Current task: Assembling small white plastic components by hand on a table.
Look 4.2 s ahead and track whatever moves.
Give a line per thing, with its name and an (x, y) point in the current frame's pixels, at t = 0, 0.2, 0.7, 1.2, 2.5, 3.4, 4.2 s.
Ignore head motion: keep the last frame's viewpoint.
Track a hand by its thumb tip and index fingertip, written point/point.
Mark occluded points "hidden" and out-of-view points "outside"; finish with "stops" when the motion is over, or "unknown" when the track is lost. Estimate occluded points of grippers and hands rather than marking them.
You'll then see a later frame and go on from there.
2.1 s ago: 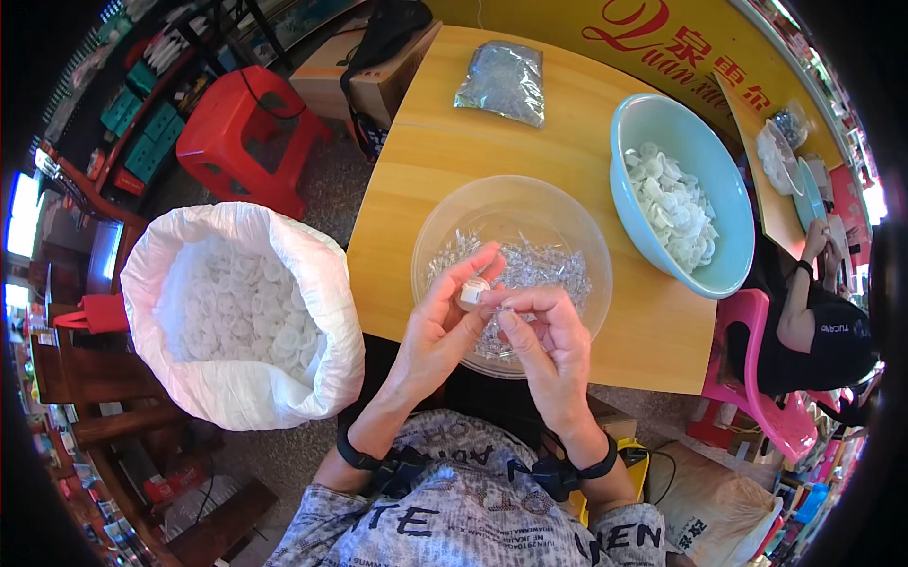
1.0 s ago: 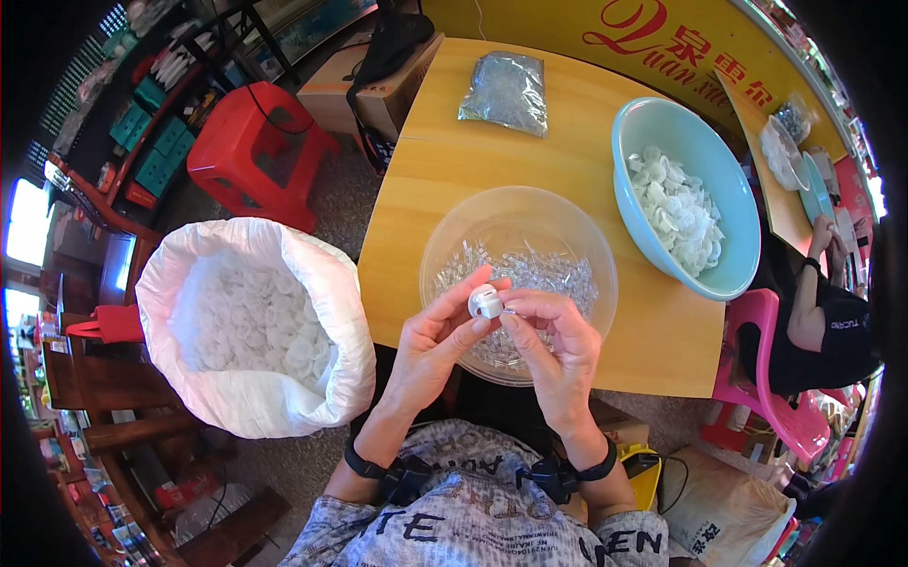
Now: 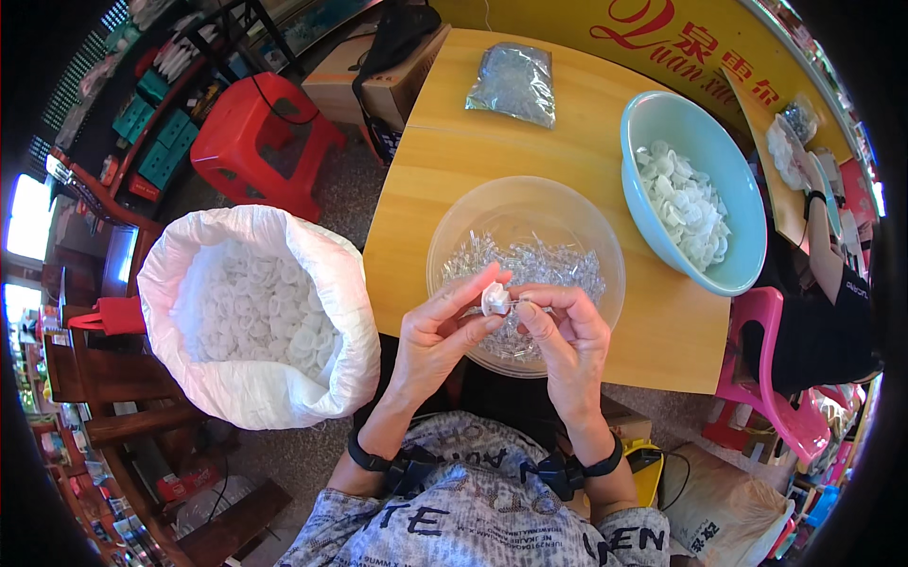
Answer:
white plastic cap: (495, 299) (497, 303) (507, 312) (674, 234) hidden hidden hidden
white plastic cap: hidden hidden hidden hidden (282, 312) hidden (486, 295)
small clear bulb with wire leads: (512, 302) (510, 303) (488, 317) hidden hidden hidden hidden
small clear bulb with wire leads: hidden hidden hidden hidden hidden (510, 317) (521, 299)
left hand: (494, 324)/(490, 264) (496, 327)/(493, 268) (500, 335)/(502, 282) (365, 309)/(339, 261) (296, 324)/(271, 290) (497, 325)/(503, 305) (493, 304)/(485, 273)
right hand: (526, 312)/(528, 302) (523, 314)/(523, 304) (531, 318)/(533, 309) (687, 239)/(685, 233) (524, 314)/(525, 306) (523, 326)/(527, 318) (535, 306)/(539, 296)

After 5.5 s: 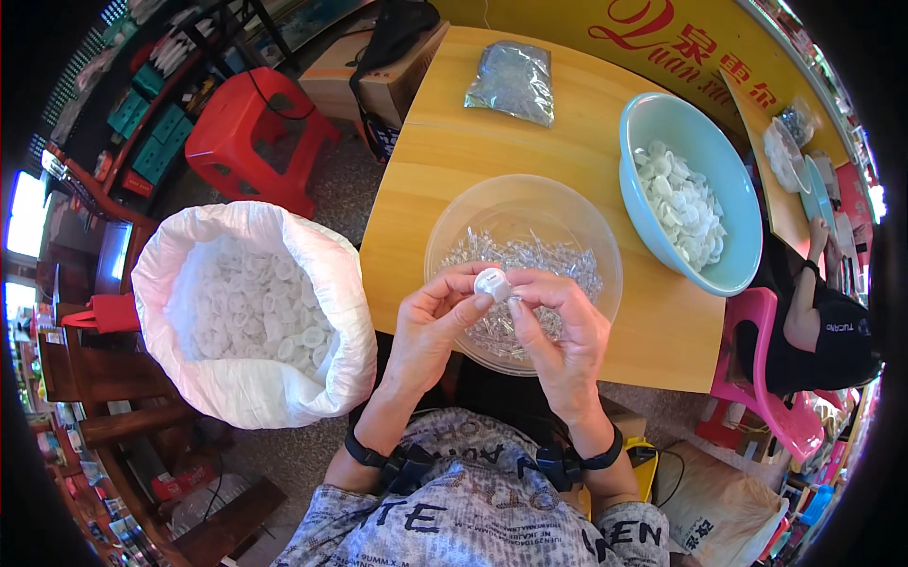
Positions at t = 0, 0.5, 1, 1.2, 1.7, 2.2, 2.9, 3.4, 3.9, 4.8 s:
white plastic cap: (492, 285) (494, 289) (492, 290) (490, 291) (489, 295) (489, 296) (485, 297) (485, 296) (487, 306) (651, 238)
right hand: (516, 306)/(524, 296) (514, 310)/(520, 297) (510, 311)/(516, 298) (510, 314)/(515, 298) (512, 314)/(516, 298) (516, 315)/(519, 299) (513, 314)/(515, 301) (515, 310)/(516, 299) (509, 316)/(508, 302) (669, 243)/(667, 239)

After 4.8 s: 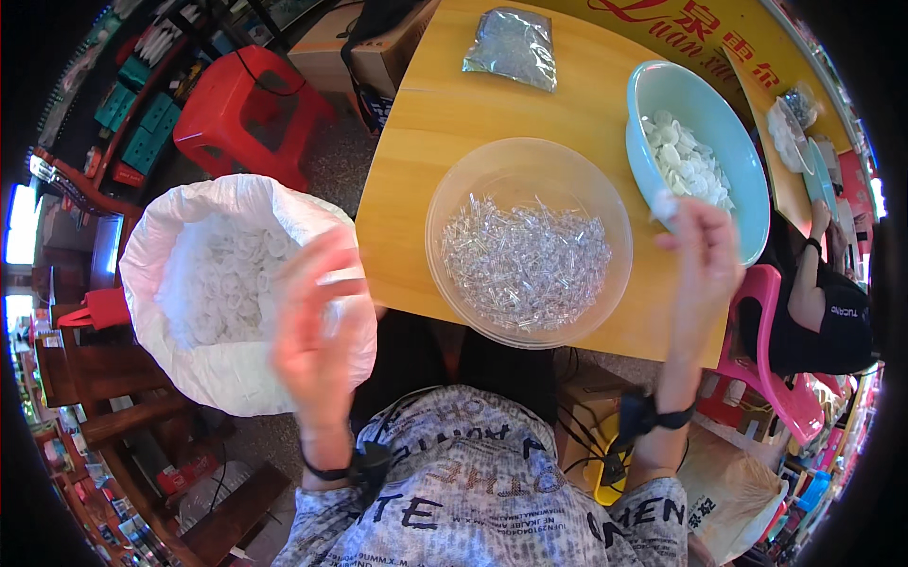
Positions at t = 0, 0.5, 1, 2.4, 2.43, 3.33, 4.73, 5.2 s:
small clear bulb with wire leads: hidden hidden hidden (516, 301) (516, 297) (531, 266) (521, 262) (513, 264)
left hand: (370, 301)/(338, 246) (322, 304)/(305, 255) (329, 294)/(326, 262) (499, 309)/(503, 296) (499, 305)/(503, 292) (499, 276)/(503, 235) (499, 276)/(499, 258) (493, 277)/(496, 263)
right hand: (683, 212)/(681, 207) (679, 213)/(687, 192) (499, 262)/(498, 248) (527, 307)/(528, 305) (526, 305)/(526, 301) (546, 278)/(545, 267) (528, 277)/(531, 262) (524, 278)/(529, 264)

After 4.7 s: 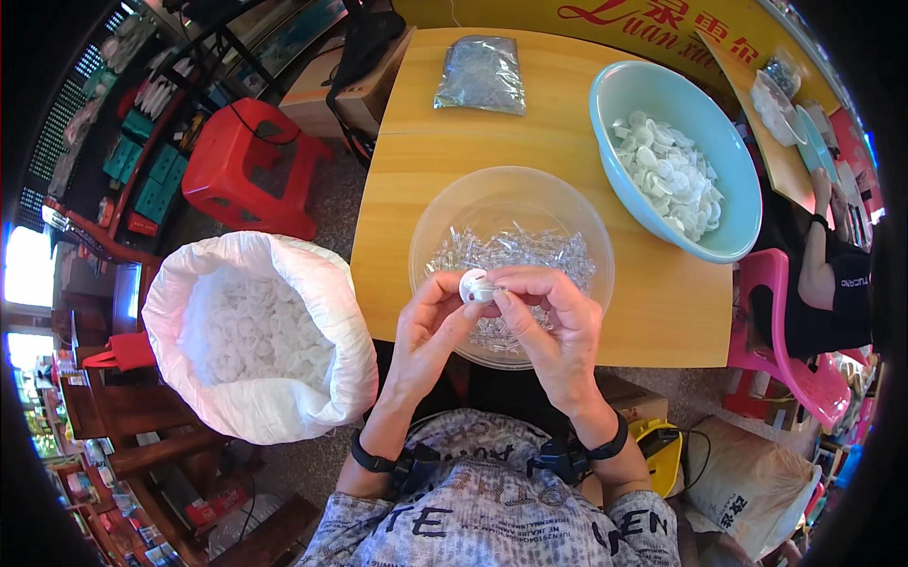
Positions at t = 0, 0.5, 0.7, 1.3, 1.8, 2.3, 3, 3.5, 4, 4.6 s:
white plastic cap: (477, 286) (473, 286) (474, 288) (473, 291) (472, 295) (476, 301) (490, 312) hidden hidden hidden
left hand: (477, 303)/(477, 287) (472, 305)/(475, 291) (469, 304)/(474, 293) (467, 306)/(474, 295) (471, 317)/(467, 302) (474, 327)/(462, 285) (486, 339)/(479, 306) (284, 333)/(268, 310) (293, 343)/(286, 316) (303, 335)/(296, 328)
right hand: (501, 302)/(501, 288) (498, 304)/(501, 290) (499, 305)/(499, 291) (497, 306)/(497, 291) (506, 304)/(502, 291) (506, 306)/(500, 294) (514, 317)/(510, 308) (718, 175)/(719, 173) (575, 266)/(575, 242) (522, 309)/(523, 304)

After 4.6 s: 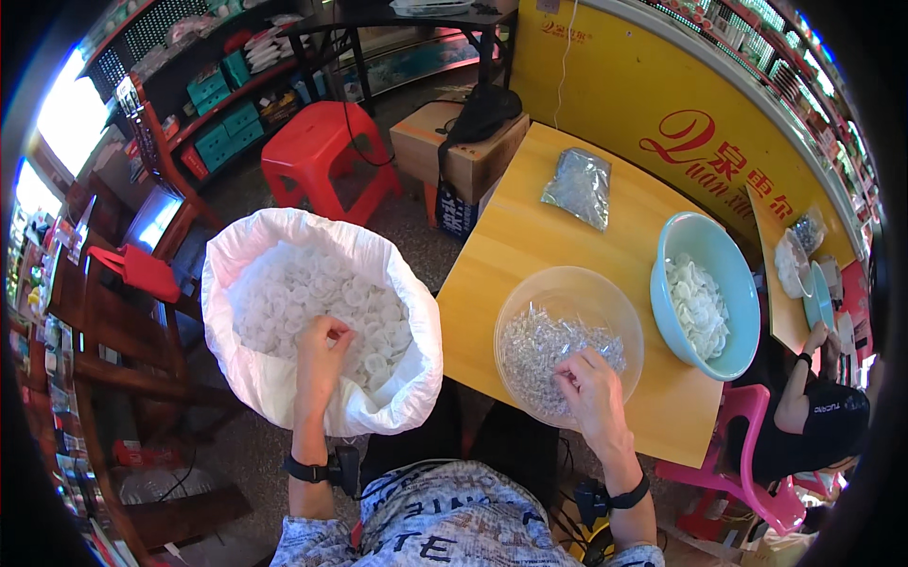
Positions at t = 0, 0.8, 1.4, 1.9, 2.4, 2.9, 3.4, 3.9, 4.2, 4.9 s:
white plastic cap: hidden (536, 369) (547, 368) (544, 356) (542, 348) (544, 346) (545, 350) (549, 360) (554, 361) hidden
small clear bulb with wire leads: hidden (561, 365) (558, 357) (561, 360) (558, 363) (558, 357) (558, 357) (532, 362) (535, 362) hidden
left hand: (349, 339)/(345, 330) (542, 373)/(547, 359) (547, 357)/(550, 356) (538, 359)/(550, 344) (538, 360)/(543, 324) (534, 364)/(539, 327) (533, 368)/(540, 327) (538, 380)/(547, 337) (544, 381)/(555, 338) (343, 312)/(334, 284)
right hand: (563, 377)/(566, 373) (575, 370)/(574, 364) (569, 363)/(567, 353) (571, 369)/(572, 359) (568, 375)/(572, 364) (562, 367)/(568, 358) (563, 368)/(568, 359) (563, 371)/(567, 359) (571, 369)/(573, 364) (718, 287)/(720, 287)

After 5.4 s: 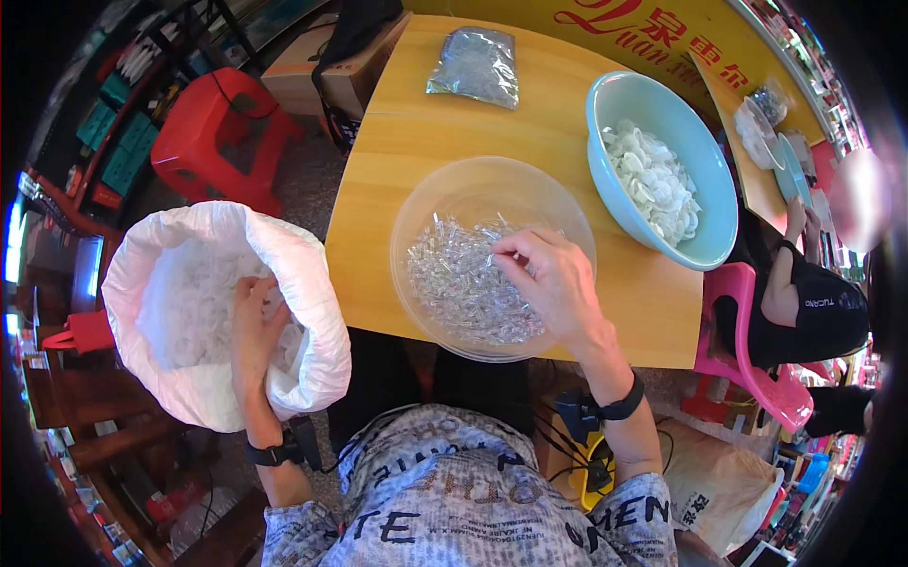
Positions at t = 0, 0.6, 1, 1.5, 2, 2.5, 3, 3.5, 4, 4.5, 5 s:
white plastic cap: hidden (254, 308) (399, 324) (453, 295) (470, 290) (460, 282) (455, 283) (450, 280) (451, 282) stops
small clear bulb with wire leads: hidden hidden hidden (496, 277) (487, 276) (481, 278) (477, 285) (470, 284) (466, 288) stops
left hand: (284, 307)/(275, 279) (259, 320)/(253, 300) (401, 330)/(398, 302) (454, 315)/(447, 271) (471, 312)/(462, 272) (454, 300)/(456, 269) (448, 294)/(448, 262) (452, 302)/(437, 268) unknown
right hand: (507, 259)/(507, 251) (478, 307)/(483, 294) (473, 303)/(476, 293) (506, 276)/(501, 271) (500, 275)/(492, 273) (498, 283)/(488, 277) (492, 294)/(484, 279) (489, 295)/(487, 281) (481, 298)/(480, 282) stops

